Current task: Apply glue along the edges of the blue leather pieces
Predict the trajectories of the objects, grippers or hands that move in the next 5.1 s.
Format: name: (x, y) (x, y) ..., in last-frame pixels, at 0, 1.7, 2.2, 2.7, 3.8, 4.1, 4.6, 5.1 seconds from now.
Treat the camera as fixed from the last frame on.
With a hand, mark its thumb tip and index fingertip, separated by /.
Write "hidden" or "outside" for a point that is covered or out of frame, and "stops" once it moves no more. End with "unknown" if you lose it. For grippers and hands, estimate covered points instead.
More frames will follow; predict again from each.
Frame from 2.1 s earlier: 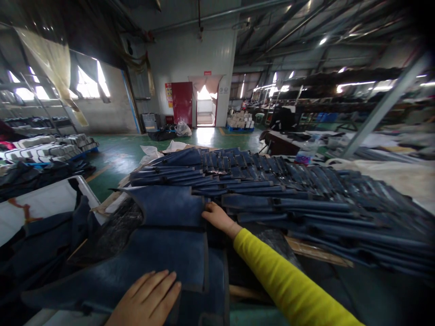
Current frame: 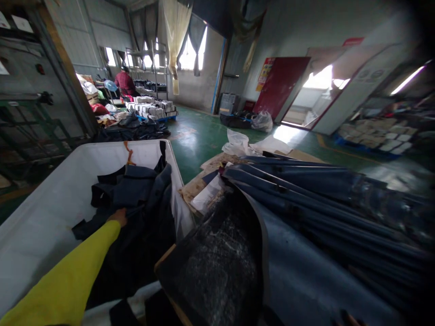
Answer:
blue leather piece with black stripe: hidden (228, 286) (222, 281) (214, 279) (247, 312) stops
blue leather piece with black stripe: hidden hidden hidden hidden (136, 194) (144, 205) (168, 238) outside

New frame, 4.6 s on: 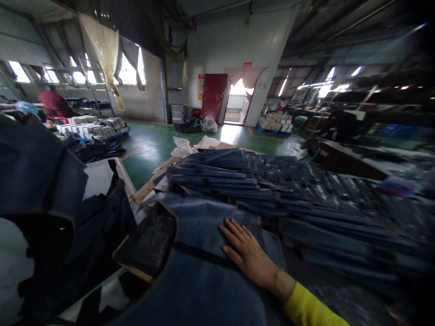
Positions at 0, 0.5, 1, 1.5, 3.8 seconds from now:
stack of blue leather pieces: (207, 276) (207, 276) (207, 276) (207, 276) (187, 271)
blue leather piece with black stripe: (126, 234) (174, 257) (176, 278) (181, 291) (196, 276)
right hand: (226, 250)/(220, 228) (230, 256)/(225, 231) (233, 247)/(226, 231) (222, 240)/(221, 237) (242, 233)/(239, 230)

